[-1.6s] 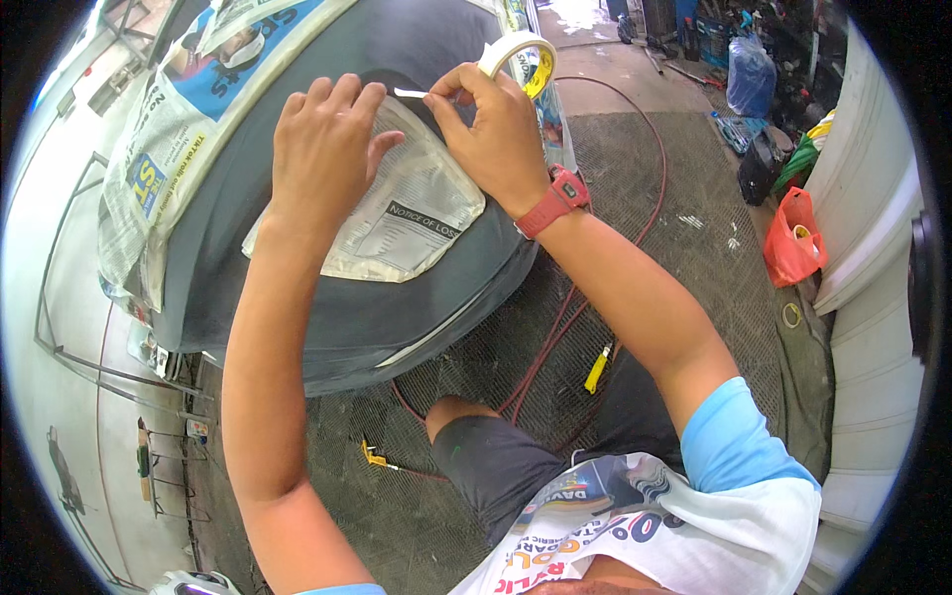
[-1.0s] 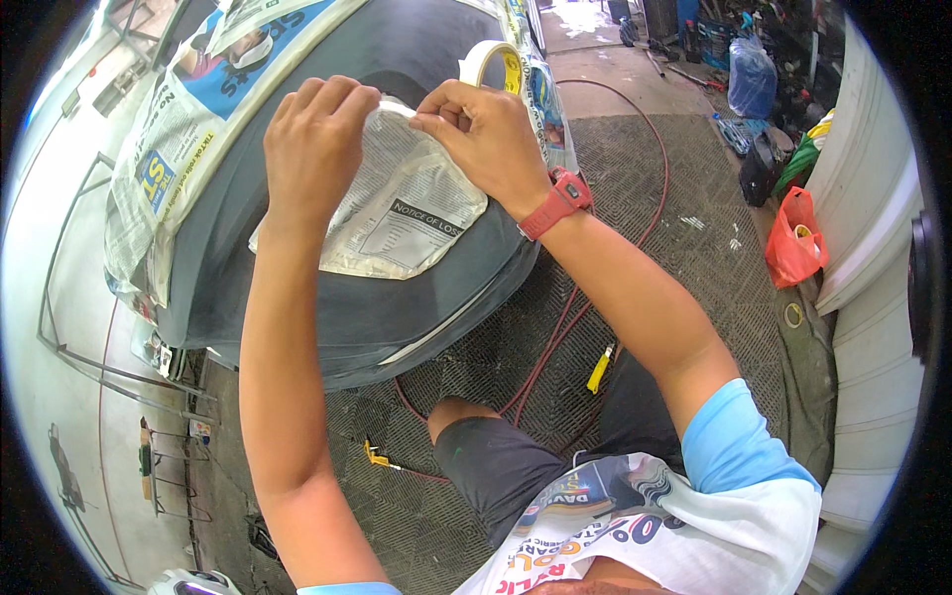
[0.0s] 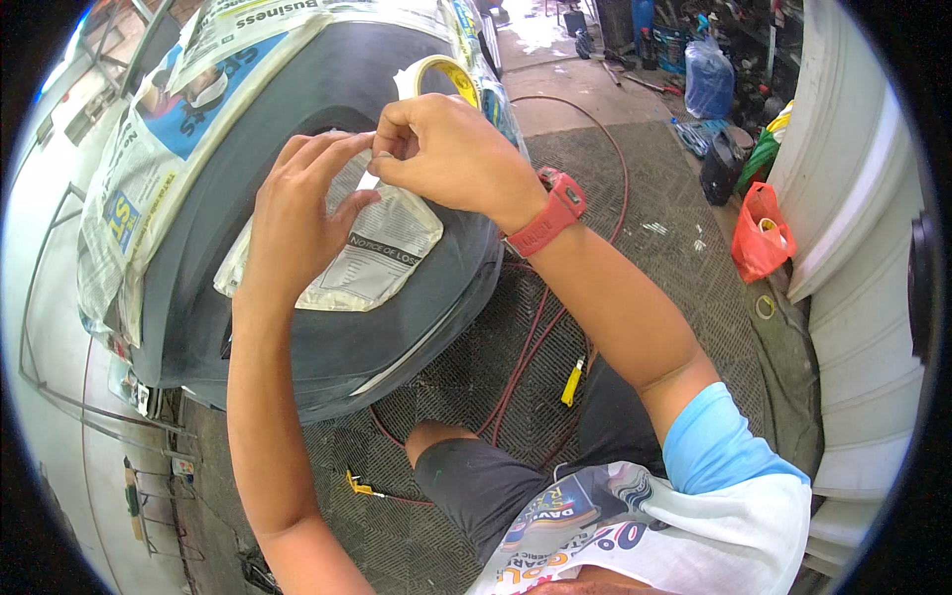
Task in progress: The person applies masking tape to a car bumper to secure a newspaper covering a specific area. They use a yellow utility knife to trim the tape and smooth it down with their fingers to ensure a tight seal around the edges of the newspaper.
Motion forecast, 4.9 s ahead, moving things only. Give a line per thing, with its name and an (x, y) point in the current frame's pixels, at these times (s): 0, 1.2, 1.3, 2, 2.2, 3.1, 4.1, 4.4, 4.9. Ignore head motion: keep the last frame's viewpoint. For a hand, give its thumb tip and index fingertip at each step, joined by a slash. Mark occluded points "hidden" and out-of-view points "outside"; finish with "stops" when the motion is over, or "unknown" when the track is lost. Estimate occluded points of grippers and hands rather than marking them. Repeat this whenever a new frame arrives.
masking tape roll with yellow core: (440, 88) (424, 94) (420, 104) (433, 73) (436, 64) (430, 101) (418, 98) stops
short strip of masking tape: (369, 178) (344, 162) (343, 157) (338, 137) stops
left hand: (359, 184)/(374, 133) (325, 160)/(330, 144) (322, 157)/(324, 147) (320, 142)/(321, 127) (303, 145)/(299, 129) (323, 136)/(315, 132) (311, 135)/(313, 133) (322, 128)/(316, 132) (319, 125)/(314, 130)
right hand: (381, 164)/(393, 153) (357, 166)/(370, 152) (360, 166)/(375, 154) (362, 137)/(365, 124) (373, 122)/(378, 119) (359, 137)/(366, 139) (357, 145)/(368, 141) (362, 145)/(369, 142) (366, 149)/(373, 146)

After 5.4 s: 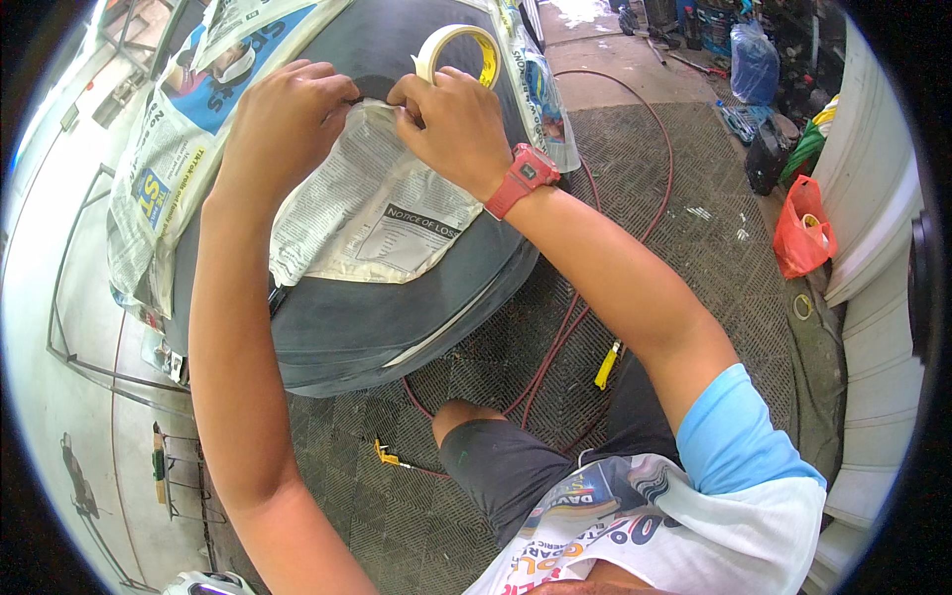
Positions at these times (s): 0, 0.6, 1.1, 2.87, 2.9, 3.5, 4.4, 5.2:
masking tape roll with yellow core: (458, 59) (450, 55) (452, 59) (483, 176) (480, 181) (467, 197) (433, 66) (427, 13)
short strip of masking tape: hidden hidden hidden hidden hidden (402, 203) (360, 135) (358, 107)
left hand: (343, 104)/(348, 93) (356, 106)/(363, 93) (347, 107)/(362, 98) (419, 168)/(403, 125) (427, 175)/(409, 132) (377, 194)/(377, 198) (336, 148)/(325, 142) (340, 121)/(334, 116)
right hand: (402, 113)/(404, 107) (401, 111)/(402, 106) (404, 114)/(406, 109) (477, 197)/(478, 154) (475, 202)/(474, 157) (439, 251)/(435, 225) (386, 142)/(370, 117) (381, 94)/(385, 77)

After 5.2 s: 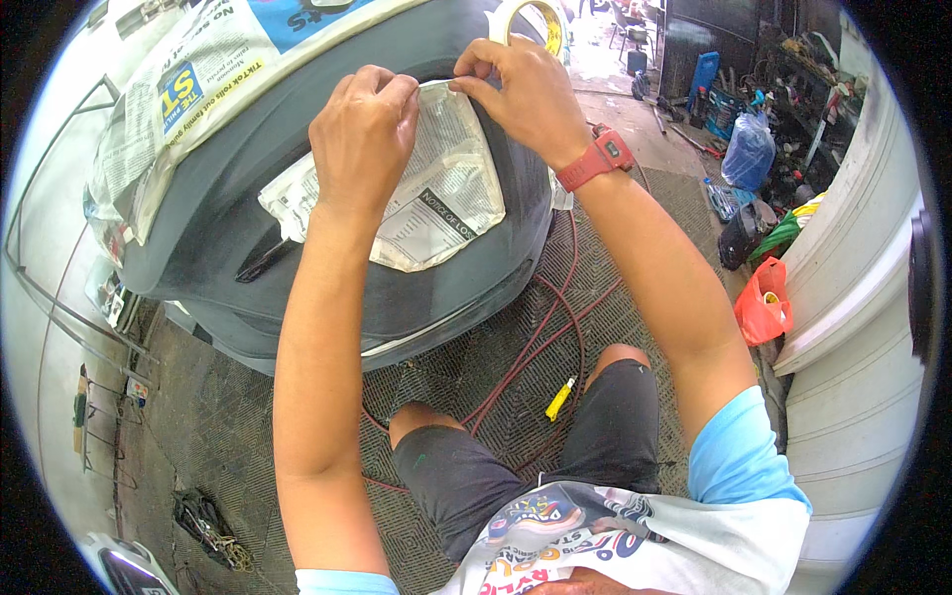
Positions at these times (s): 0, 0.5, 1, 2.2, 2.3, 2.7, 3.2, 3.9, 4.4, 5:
masking tape roll with yellow core: (530, 28) (512, 22) (490, 23) (487, 23) (494, 21) (495, 21) (486, 22) (488, 24) (480, 26) (504, 30)
left hand: (415, 91)/(410, 84) (409, 94)/(403, 88) (409, 95)/(404, 86) (405, 89)/(400, 87) (408, 87)/(405, 85) (406, 86)/(403, 82) (401, 91)/(401, 86) (403, 80)/(401, 85) (400, 84)/(397, 88) (394, 117)/(391, 108)

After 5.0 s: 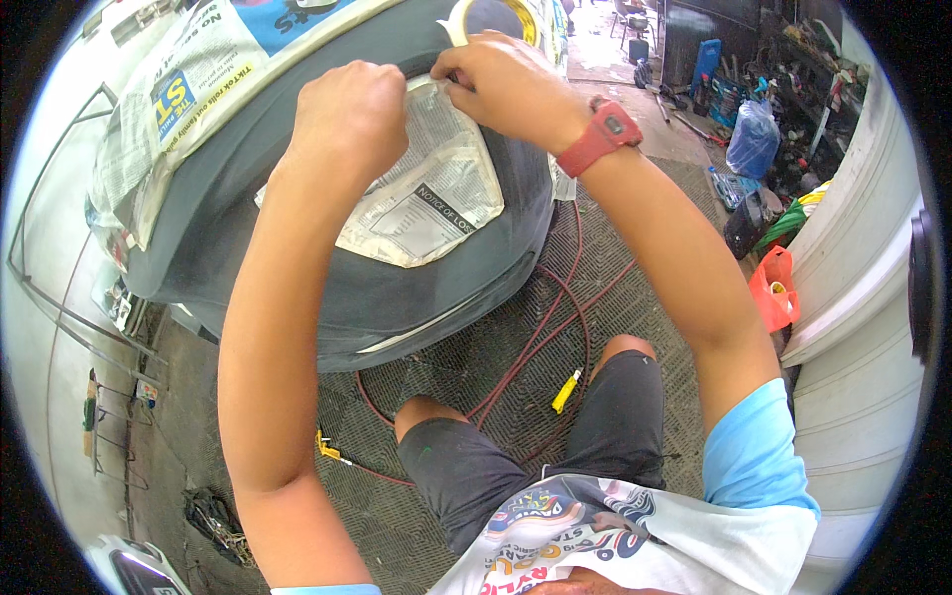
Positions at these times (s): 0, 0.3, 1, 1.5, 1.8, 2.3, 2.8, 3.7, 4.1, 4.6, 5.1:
masking tape roll with yellow core: (494, 21) (514, 37) (502, 200) (494, 218) (527, 197) (552, 166) (539, 260) (562, 94) (571, 88) (524, 65) (514, 209)
short strip of masking tape: hidden hidden hidden hidden (383, 164) (464, 205) (504, 324) (477, 152) (488, 123) (440, 106) (420, 91)
left hand: (386, 113)/(383, 104) (407, 103)/(408, 82) (471, 209)/(456, 189) (462, 199)/(454, 204) (365, 165)/(371, 167) (417, 202)/(442, 213) (507, 330)/(504, 320) (463, 163)/(453, 123) (439, 118)/(446, 87) (417, 118)/(422, 96) (394, 96)/(395, 88)
right hand: (453, 83)/(448, 77) (463, 90)/(452, 80) (494, 228)/(491, 169) (476, 218)/(473, 220) (487, 237)/(495, 210) (498, 214)/(494, 203) (523, 320)/(523, 312) (501, 153)/(509, 143) (506, 127)/(510, 125) (460, 113)/(470, 104) (494, 278)/(534, 320)

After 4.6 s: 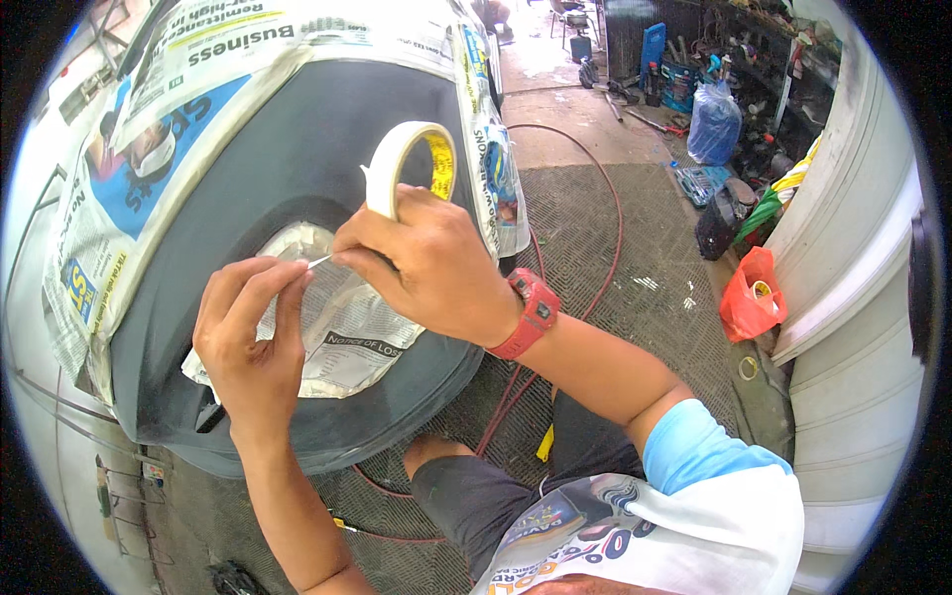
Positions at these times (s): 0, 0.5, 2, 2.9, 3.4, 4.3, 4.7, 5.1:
masking tape roll with yellow core: (412, 170) (390, 452) (398, 143) (397, 161) (394, 154) (420, 157) (406, 150) (409, 153)
short strip of masking tape: (318, 262) (292, 248) (314, 224) stops
left hand: (300, 279)/(293, 259) (265, 266)/(261, 259) (295, 244)/(292, 234) (291, 238)/(289, 227) (297, 244)/(298, 230) (289, 246)/(296, 238) (289, 244)/(285, 235) (290, 248)/(284, 235)
right hand: (343, 263)/(354, 247) (367, 557)/outside (350, 227)/(356, 223) (343, 235)/(354, 235) (348, 238)/(357, 231) (345, 227)/(344, 217) (348, 222)/(348, 216) (347, 231)/(341, 220)

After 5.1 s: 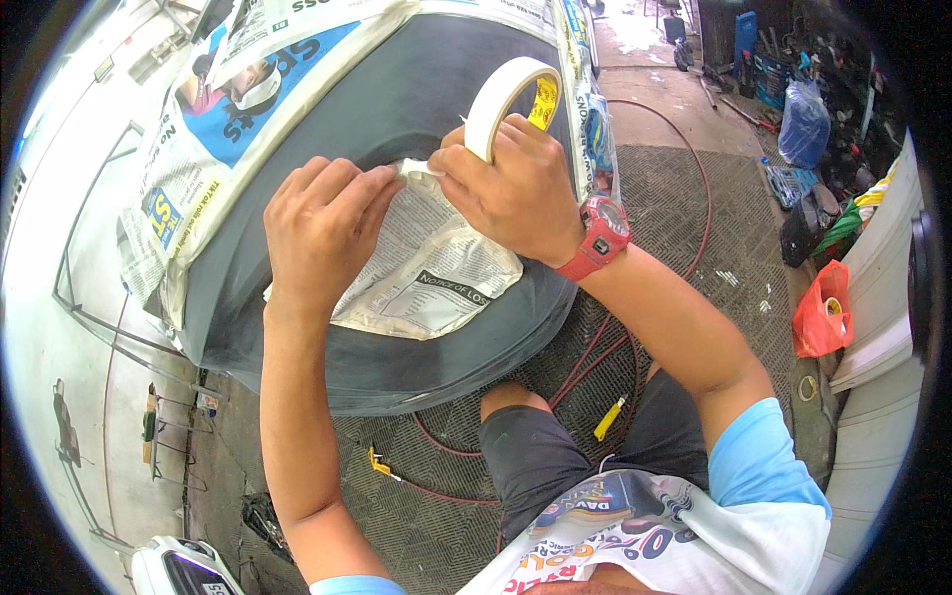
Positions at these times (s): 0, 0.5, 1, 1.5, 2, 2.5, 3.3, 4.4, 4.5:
masking tape roll with yellow core: (513, 107) (521, 104) (519, 103) (518, 113) (518, 113) (519, 123) (531, 136) (532, 282) (532, 284)
left hand: (389, 187)/(385, 174) (389, 186)/(385, 175) (390, 188)/(385, 175) (391, 185)/(389, 172) (391, 185)/(409, 166) (391, 185)/(400, 167) (394, 198)/(410, 165) (517, 289)/(499, 273) (519, 294)/(503, 281)
right hand: (447, 176)/(444, 164) (443, 170)/(454, 162) (439, 168)/(448, 160) (438, 173)/(447, 161) (443, 174)/(449, 161) (453, 184)/(444, 172) (459, 193)/(450, 178) (530, 316)/(526, 261) (530, 317)/(524, 265)

